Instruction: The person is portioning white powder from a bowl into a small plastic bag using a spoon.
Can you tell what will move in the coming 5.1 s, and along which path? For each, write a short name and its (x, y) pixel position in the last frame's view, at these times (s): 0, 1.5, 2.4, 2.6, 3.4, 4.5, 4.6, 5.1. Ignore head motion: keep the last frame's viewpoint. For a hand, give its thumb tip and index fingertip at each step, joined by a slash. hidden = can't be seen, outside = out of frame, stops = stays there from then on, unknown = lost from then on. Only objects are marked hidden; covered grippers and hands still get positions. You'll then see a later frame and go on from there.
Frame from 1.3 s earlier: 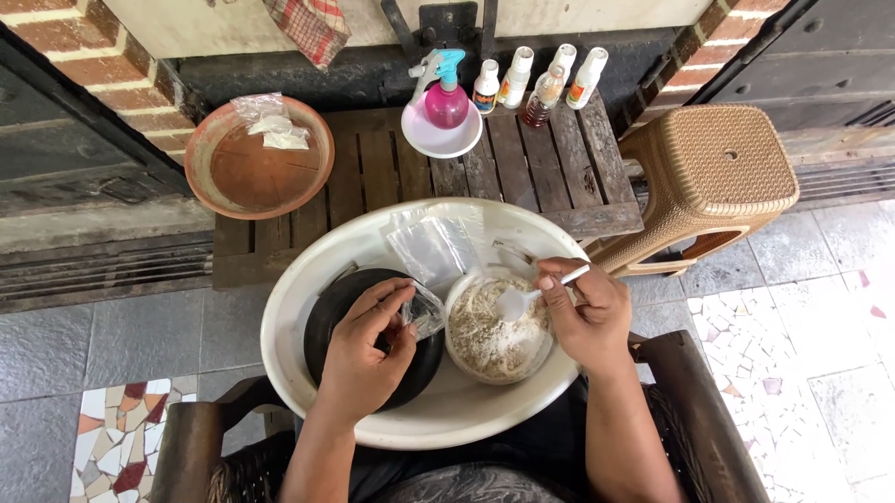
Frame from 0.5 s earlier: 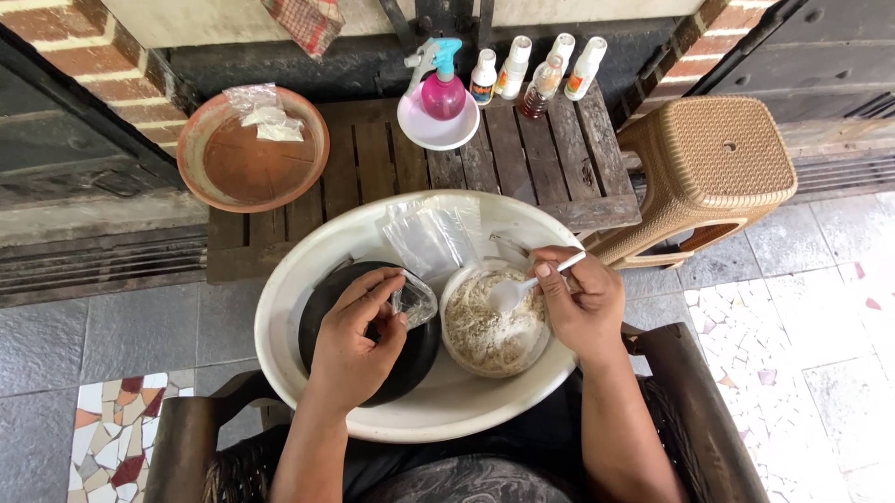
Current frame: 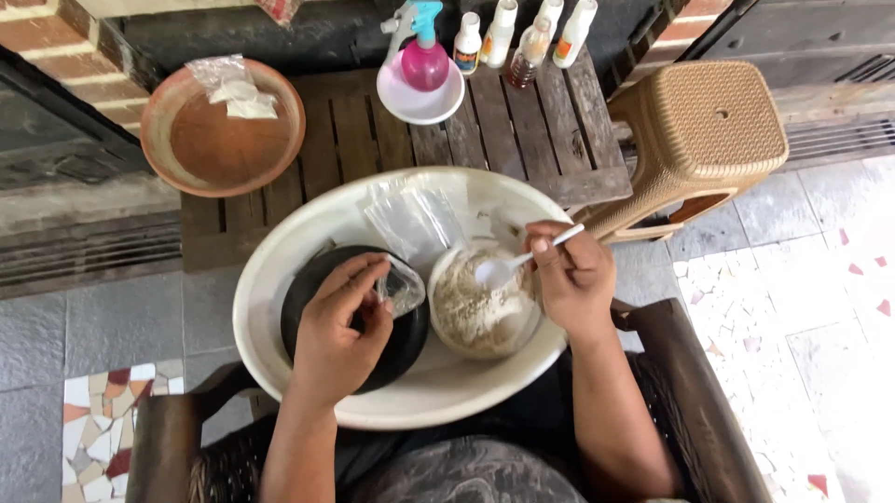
right hand: (547, 233)/(534, 226) (516, 248)/(511, 242) (527, 243)/(524, 232) (540, 234)/(534, 223) (516, 243)/(512, 233) (538, 234)/(532, 224) (532, 234)/(528, 225) (545, 228)/(540, 220)

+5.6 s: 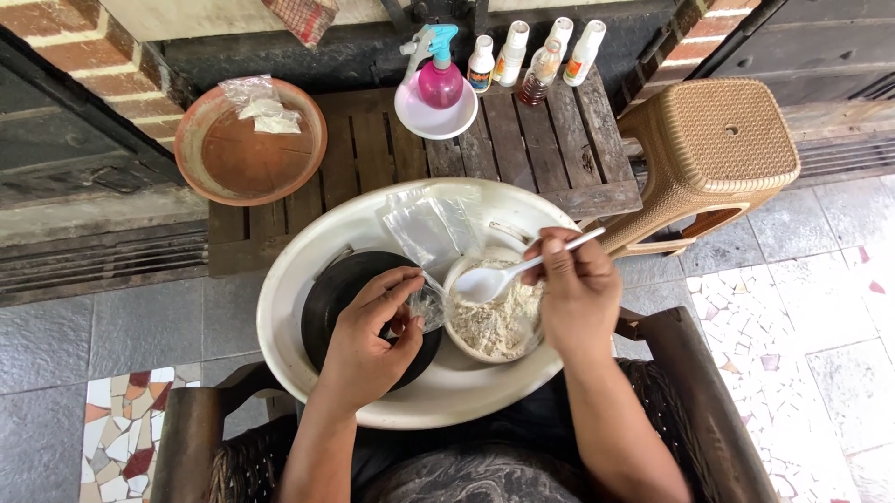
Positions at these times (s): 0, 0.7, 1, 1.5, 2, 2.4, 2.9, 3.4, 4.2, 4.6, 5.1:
white plastic spoon: (526, 264) (524, 277) (501, 269) (521, 259) (533, 252) (535, 252) (533, 250) (534, 251) (519, 270) (493, 295) (529, 253)
right hand: (558, 241)/(541, 238) (542, 269)/(528, 255) (509, 261)/(498, 250) (532, 252)/(522, 246) (548, 241)/(539, 237) (550, 239)/(542, 234) (547, 237)/(541, 233) (547, 237)/(540, 233) (546, 250)/(535, 245) (500, 291)/(490, 301) (543, 241)/(536, 238)

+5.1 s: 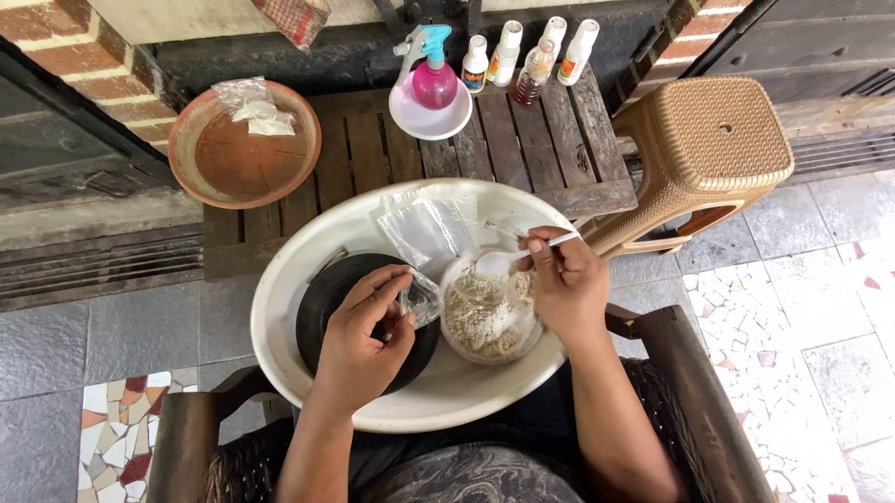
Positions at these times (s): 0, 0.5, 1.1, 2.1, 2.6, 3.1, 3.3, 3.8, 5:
small clear plastic bag: (421, 299) (422, 300) (422, 302) (413, 295) (404, 305) (389, 315) (401, 305) (412, 290) (390, 299)
left hand: (409, 315)/(412, 277) (409, 315)/(412, 277) (411, 318)/(415, 279) (396, 310)/(401, 272) (382, 321)/(397, 279) (344, 325)/(313, 252) (407, 400)/(364, 267) (401, 329)/(395, 325) (372, 308)/(371, 299)
right hand: (538, 241)/(530, 238) (546, 239)/(539, 233) (564, 237)/(550, 235) (528, 254)/(522, 247) (551, 260)/(574, 221) (415, 314)/(422, 316) (426, 311)/(434, 315) (433, 313)/(433, 310) (387, 309)/(409, 293)

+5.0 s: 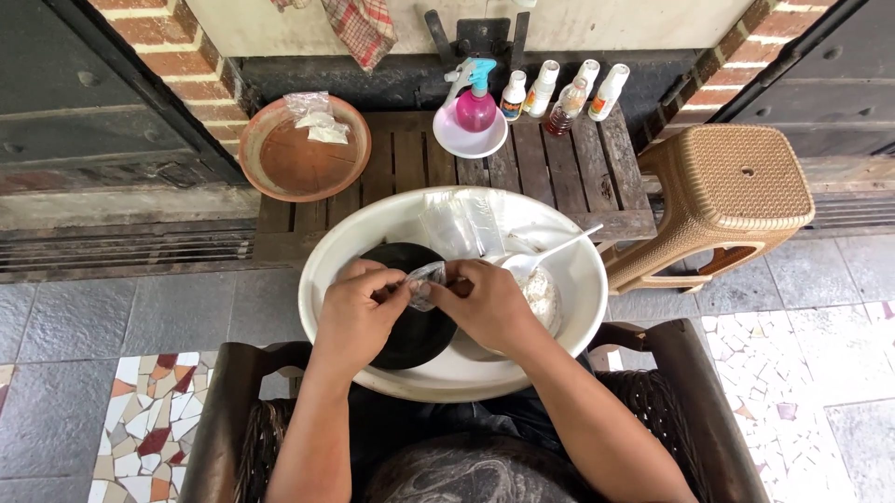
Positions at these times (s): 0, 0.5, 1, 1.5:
left hand: (409, 288)/(410, 280) (405, 278)/(399, 283) (402, 281)/(392, 294) (403, 306)/(419, 287)
right hand: (423, 290)/(441, 282) (445, 274)/(441, 269) (436, 283)/(438, 272) (425, 295)/(422, 280)

